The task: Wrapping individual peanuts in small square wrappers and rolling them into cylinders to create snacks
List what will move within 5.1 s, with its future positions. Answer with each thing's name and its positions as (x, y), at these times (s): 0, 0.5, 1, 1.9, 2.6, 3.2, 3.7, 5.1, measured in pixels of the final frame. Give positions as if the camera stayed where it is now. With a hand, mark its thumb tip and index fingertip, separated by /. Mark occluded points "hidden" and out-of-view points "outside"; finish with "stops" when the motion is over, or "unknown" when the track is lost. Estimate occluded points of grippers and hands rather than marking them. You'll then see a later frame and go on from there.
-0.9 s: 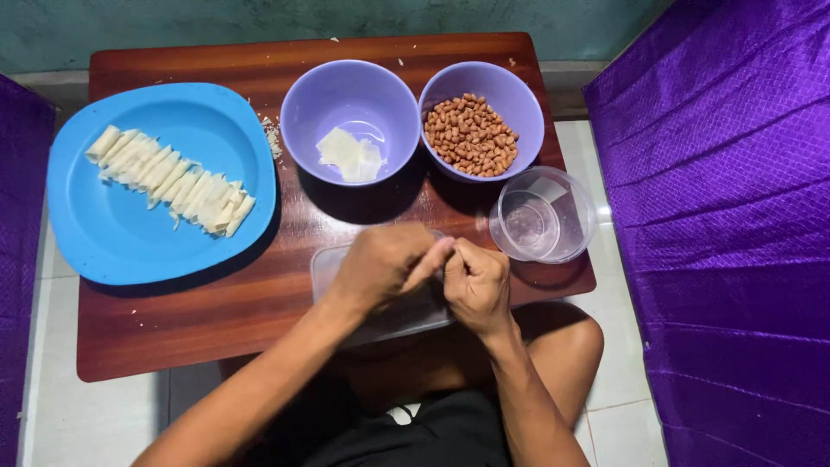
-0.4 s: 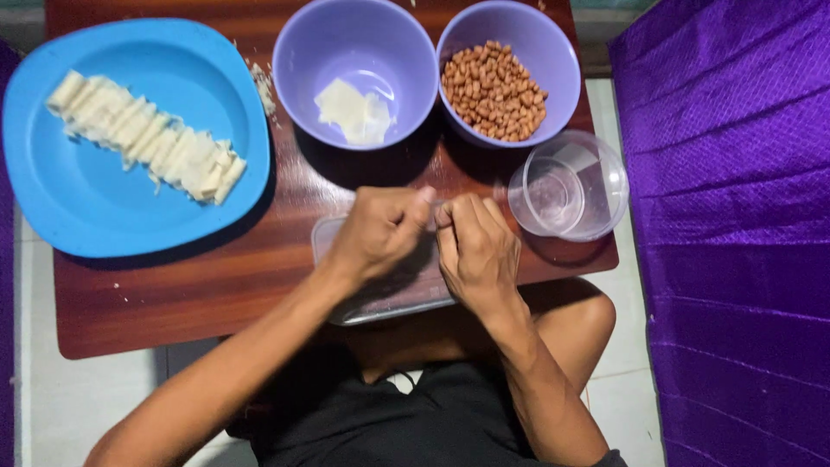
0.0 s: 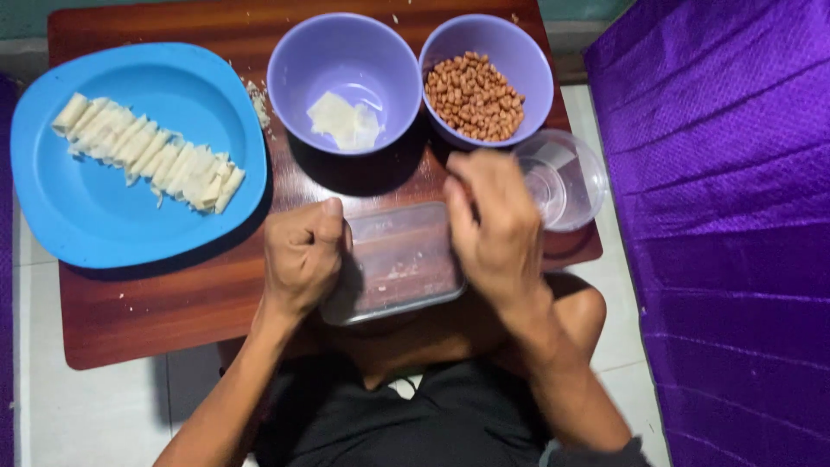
purple bowl of peanuts: (485, 80) (501, 54) (397, 239) (386, 254) (369, 252) (379, 247) (376, 248) (384, 247)
left hand: (331, 197)/(341, 259) (295, 228)/(324, 275) (339, 278)/(347, 255) (355, 230)/(399, 186) (296, 233)/(320, 211) (313, 266)/(306, 228) (323, 267)/(309, 219) (336, 262)/(340, 235)
right hand: (454, 180)/(448, 163) (478, 110)/(489, 102) (444, 303)/(434, 290) (418, 271)/(410, 240) (372, 244)/(360, 230) (452, 199)/(429, 192) (392, 227)/(386, 229) (423, 235)/(417, 232)

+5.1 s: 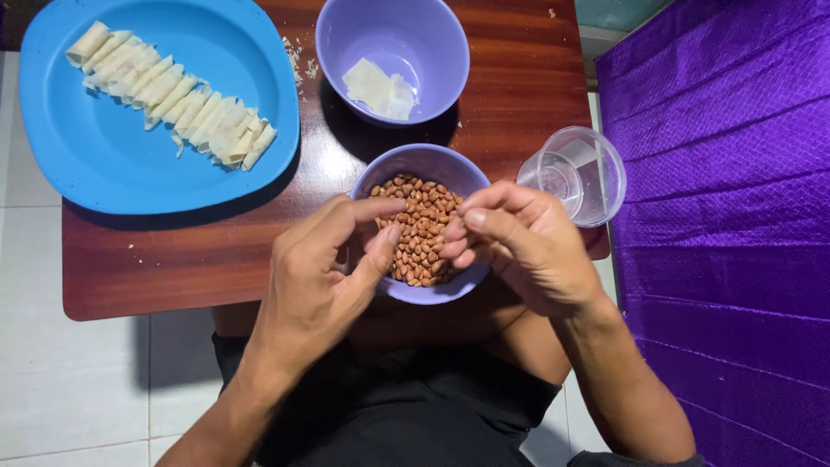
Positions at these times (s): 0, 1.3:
left hand: (397, 232)/(401, 205) (403, 176)/(413, 137)
right hand: (470, 216)/(463, 212) (505, 146)/(495, 135)

